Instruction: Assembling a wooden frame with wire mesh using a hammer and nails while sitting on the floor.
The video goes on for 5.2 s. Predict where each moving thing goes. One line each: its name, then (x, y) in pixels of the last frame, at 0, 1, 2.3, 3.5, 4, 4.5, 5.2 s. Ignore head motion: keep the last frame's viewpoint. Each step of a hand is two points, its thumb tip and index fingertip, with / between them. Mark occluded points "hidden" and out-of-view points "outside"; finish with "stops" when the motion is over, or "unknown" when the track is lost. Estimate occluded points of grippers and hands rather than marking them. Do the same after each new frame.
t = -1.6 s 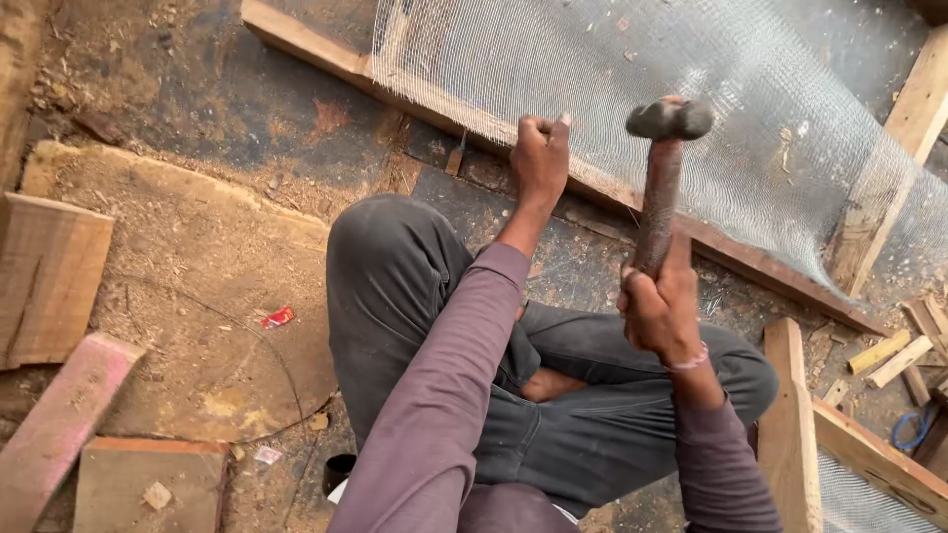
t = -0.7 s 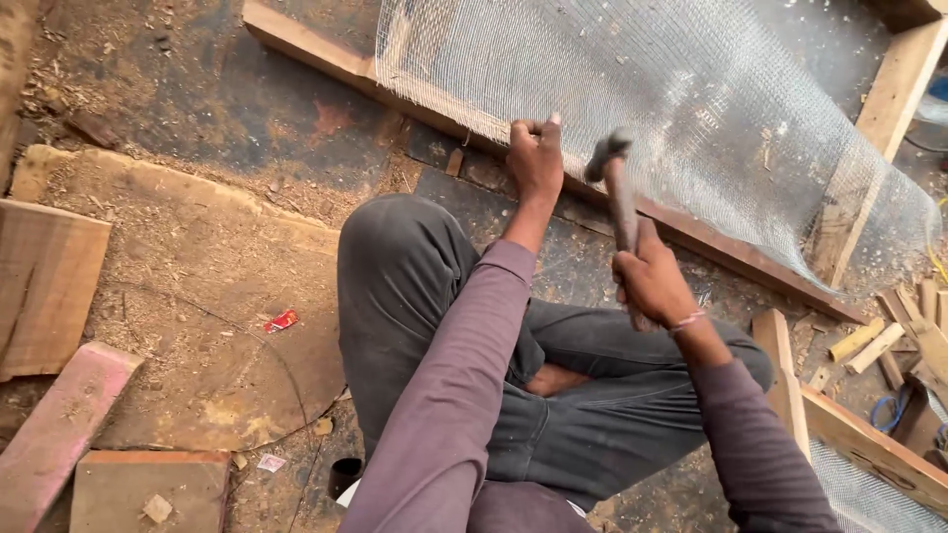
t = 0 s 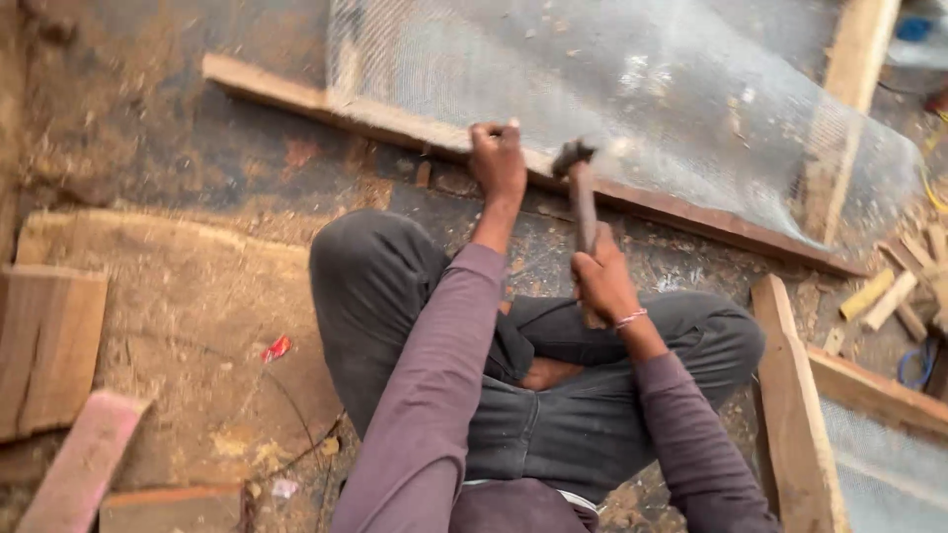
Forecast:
ball-peen hammer with wooden handle: (584, 215) (585, 305) stops
small metal nail: hidden hidden hidden hidden (653, 282) (658, 310) (658, 321)
left hand: (512, 120)/(501, 130) (598, 176)/(584, 165) (583, 264)/(571, 243) (611, 292)/(598, 275) (651, 295)/(645, 278) (660, 313)/(665, 301) (657, 326)/(654, 310)
right hand: (579, 257)/(584, 231) (822, 342)/(827, 332) (702, 284)/(716, 280) (772, 281)/(772, 272) (671, 287)/(655, 279) (663, 309)/(653, 306) (670, 316)/(659, 319)

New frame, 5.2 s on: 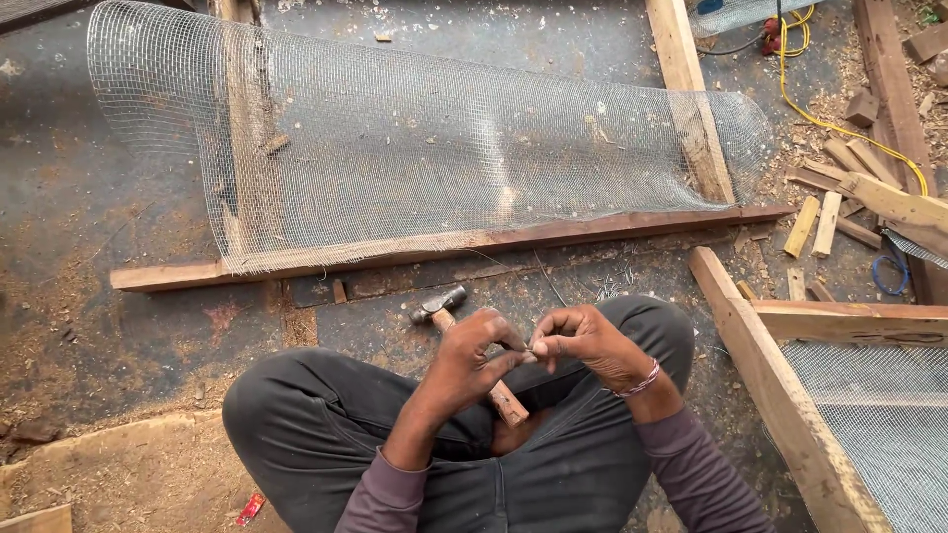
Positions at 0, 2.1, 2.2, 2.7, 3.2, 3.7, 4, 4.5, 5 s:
wire mesh sheet: (432, 148) (432, 148) (432, 148) (432, 148) (467, 176) (472, 179) (468, 179) stops
small metal nail: (529, 354) (511, 316) (516, 317) (496, 301) (487, 297) (502, 255) (528, 242) (547, 238) (554, 237)
left hand: (527, 360)/(515, 347) (510, 325)/(508, 311) (512, 325)/(511, 311) (492, 308)/(489, 299) (486, 305)/(478, 294) (500, 256)/(502, 250) (520, 244)/(526, 235) (539, 240)/(547, 232) (551, 238)/(554, 233)

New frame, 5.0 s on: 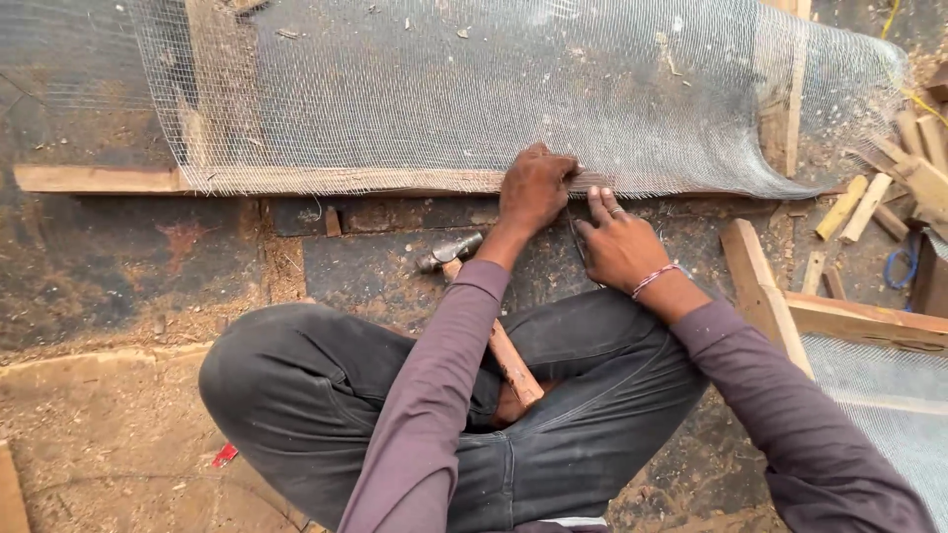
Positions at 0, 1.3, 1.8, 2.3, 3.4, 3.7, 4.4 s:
ball-peen hammer with wooden handle: (490, 326) (657, 283) (595, 234) (586, 235) (620, 232) (579, 236) (640, 220)
left hand: (571, 175)/(576, 170) (565, 178)/(578, 138) (552, 176)/(572, 129) (555, 170)/(568, 125) (541, 183)/(568, 111) (544, 180)/(569, 117) (542, 185)/(564, 110)
right hand: (588, 248)/(585, 224) (648, 354)/(666, 306) (579, 280)/(609, 235) (578, 278)/(606, 237) (585, 283)/(621, 244) (569, 271)/(599, 231) (594, 279)/(639, 238)

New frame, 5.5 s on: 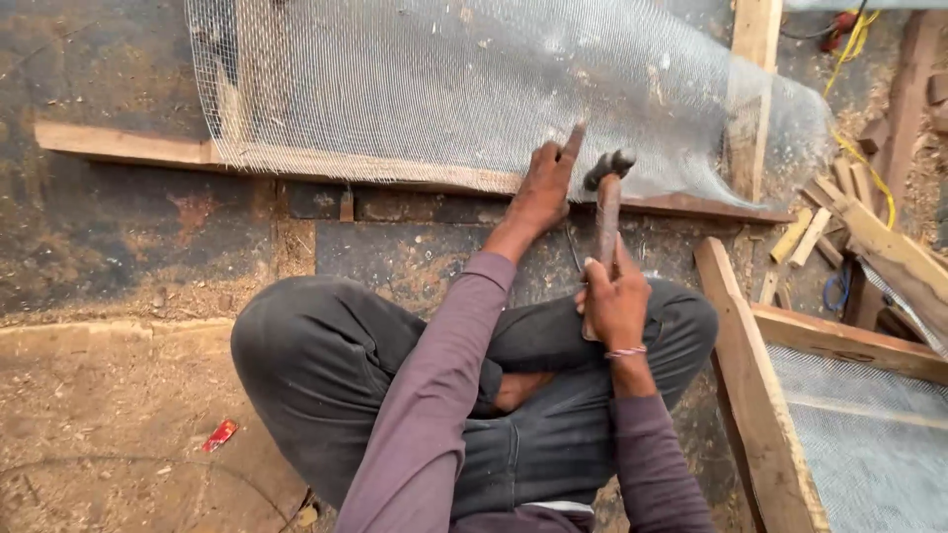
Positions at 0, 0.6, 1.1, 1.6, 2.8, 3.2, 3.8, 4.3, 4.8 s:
ball-peen hammer with wooden handle: (606, 232) (627, 229) (639, 243) (617, 261) (603, 292) stops
wire mesh sheet: (489, 89) (489, 89) (489, 89) (489, 89) (489, 89) (478, 131) (460, 108) (480, 101) (483, 103)
left hand: (550, 193)/(581, 126) (550, 191)/(570, 128) (545, 194)/(567, 132) (550, 192)/(565, 169) unknown
right hand: (591, 265)/(611, 231) (607, 281)/(646, 235) (622, 272)/(634, 245) (589, 285)/(594, 254) (684, 196)/(652, 218) (661, 199)/(651, 205) (626, 214)/(627, 223) (624, 224)/(623, 233) (629, 226)/(625, 235)

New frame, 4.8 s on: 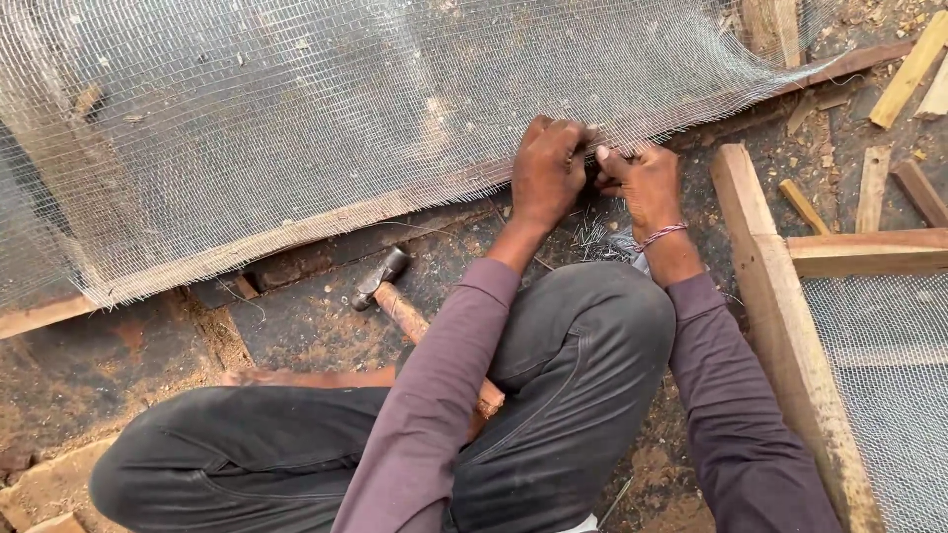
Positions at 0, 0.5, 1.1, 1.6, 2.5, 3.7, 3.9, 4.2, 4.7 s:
ball-peen hammer with wooden handle: (421, 329) (421, 329) (421, 329) (425, 327) (651, 355) (674, 200) (652, 210) (689, 200) (647, 206)
wire mesh sheet: (355, 89) (357, 96) (349, 106) (347, 116) (332, 95) stops
left hand: (583, 146)/(589, 131) (586, 153)/(592, 139) (586, 156)/(598, 146) (594, 160)/(604, 146) (581, 155)/(584, 112) (578, 155)/(577, 119) (583, 156)/(578, 115) (569, 163)/(578, 141) (563, 191)/(561, 170)
right hand: (599, 151)/(604, 161) (602, 157)/(606, 170) (598, 310)/(613, 285) (446, 364)/(432, 347) (693, 460)/(687, 365) (658, 251)/(688, 169) (644, 255)/(662, 181) (667, 249)/(706, 169) (644, 246)/(665, 176)

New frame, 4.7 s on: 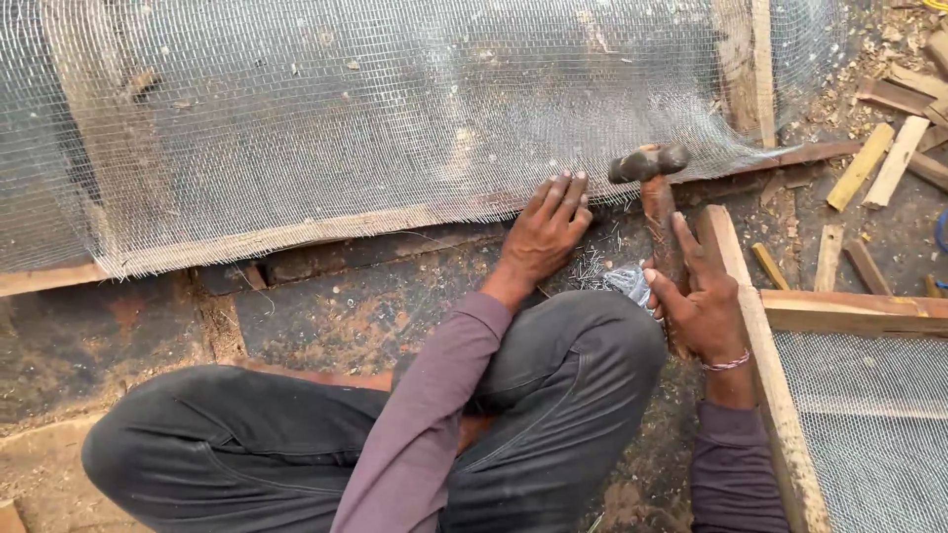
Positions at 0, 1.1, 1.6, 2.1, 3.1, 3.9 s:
ball-peen hammer with wooden handle: (664, 237) (670, 234) (653, 235) (681, 226) (653, 230) (673, 253)
left hand: (580, 219)/(580, 200) (571, 222)/(584, 199) (576, 223)/(586, 198) (579, 220)/(591, 196) (578, 225)/(590, 193) (575, 230)/(592, 181)
right hand: (651, 276)/(677, 215) (651, 280)/(678, 224) (642, 276)/(658, 211) (666, 271)/(696, 207) (655, 268)/(662, 227) (651, 286)/(686, 235)

